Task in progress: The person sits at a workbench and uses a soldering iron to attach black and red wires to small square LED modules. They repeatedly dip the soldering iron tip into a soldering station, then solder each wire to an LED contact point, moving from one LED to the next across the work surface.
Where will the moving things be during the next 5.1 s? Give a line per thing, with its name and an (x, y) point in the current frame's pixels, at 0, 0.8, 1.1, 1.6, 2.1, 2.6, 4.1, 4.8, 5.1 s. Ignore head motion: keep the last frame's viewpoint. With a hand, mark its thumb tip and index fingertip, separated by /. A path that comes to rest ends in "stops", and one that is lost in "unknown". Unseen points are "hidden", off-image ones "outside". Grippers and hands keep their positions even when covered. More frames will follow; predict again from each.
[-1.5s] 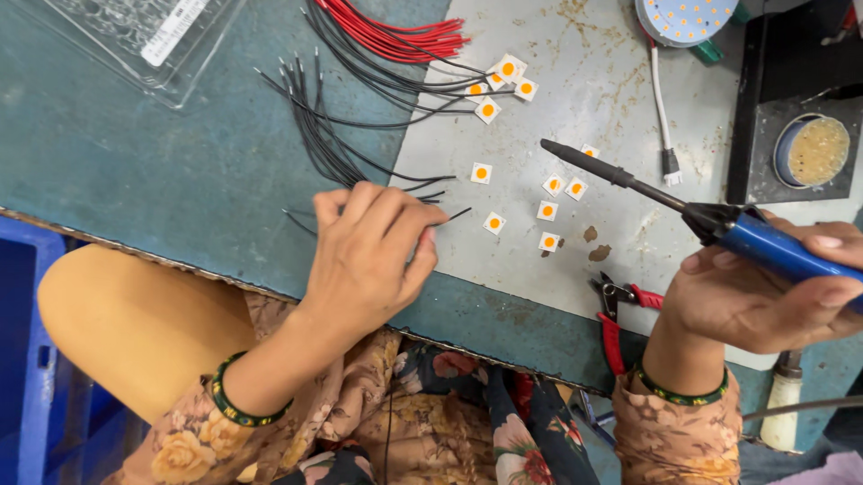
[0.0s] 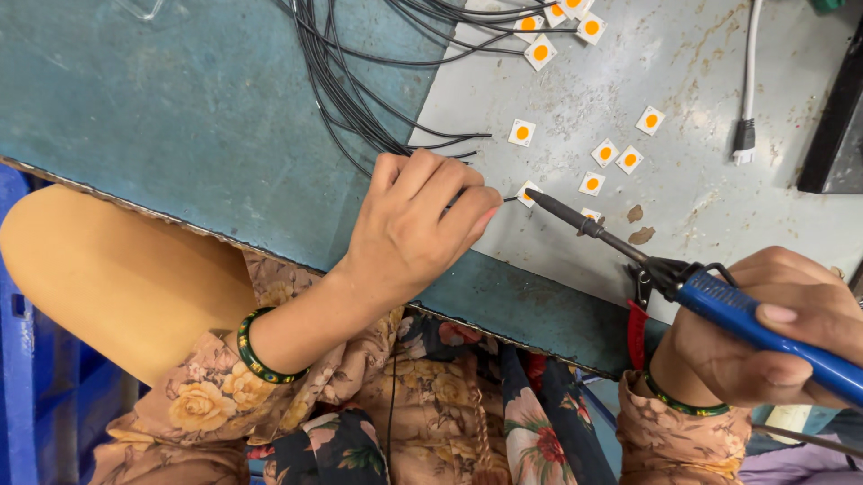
blue soldering iron: (681, 280) (660, 282) (652, 286) (667, 299) (690, 281) (849, 189) outside (857, 154) (846, 160)
short black wire: (438, 205) (438, 205) (437, 205) (434, 205) (434, 206) (400, 202) hidden hidden hidden
square white LED module: (529, 194) (529, 194) (529, 194) (529, 194) (529, 194) (545, 203) outside stops
square white LED module: (522, 132) (522, 132) (522, 132) (522, 132) (522, 132) (522, 132) (521, 189) (522, 182) (518, 188)
left hand: (489, 208)/(490, 199) (486, 208)/(486, 199) (485, 208)/(485, 199) (483, 208)/(484, 199) (483, 210)/(483, 201) (497, 215)/(496, 199) (500, 182)/(520, 169) (499, 193)/(521, 166) (451, 143)/(448, 118)
right hand: (795, 362)/(785, 324) (742, 361)/(756, 317) (734, 366)/(750, 318) (770, 369)/(766, 344) (803, 354)/(800, 320) outside/(840, 237) outside/(855, 213) outside/(840, 225) outside/(821, 221)

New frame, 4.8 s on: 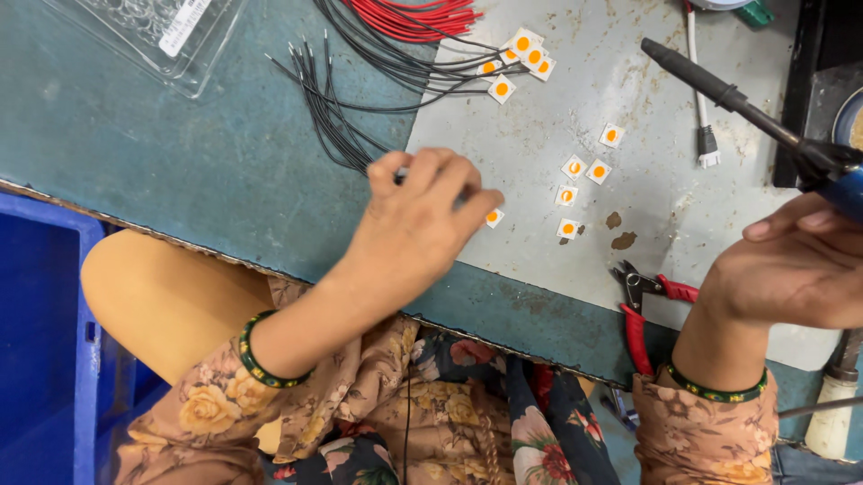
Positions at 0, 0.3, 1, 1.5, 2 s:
blue soldering iron: (813, 162) (802, 169) (783, 183) (660, 264) (624, 290)
short black wire: hidden hidden (369, 165) (398, 227) (386, 236)
left hand: (475, 227)/(488, 202) (426, 189)/(420, 169) (430, 171)/(421, 163) (453, 240)/(446, 230) (463, 235)/(458, 232)
right hand: outside/(816, 229) outside/(795, 227) outside/(798, 225) (746, 319)/(755, 284) (684, 347)/(714, 302)

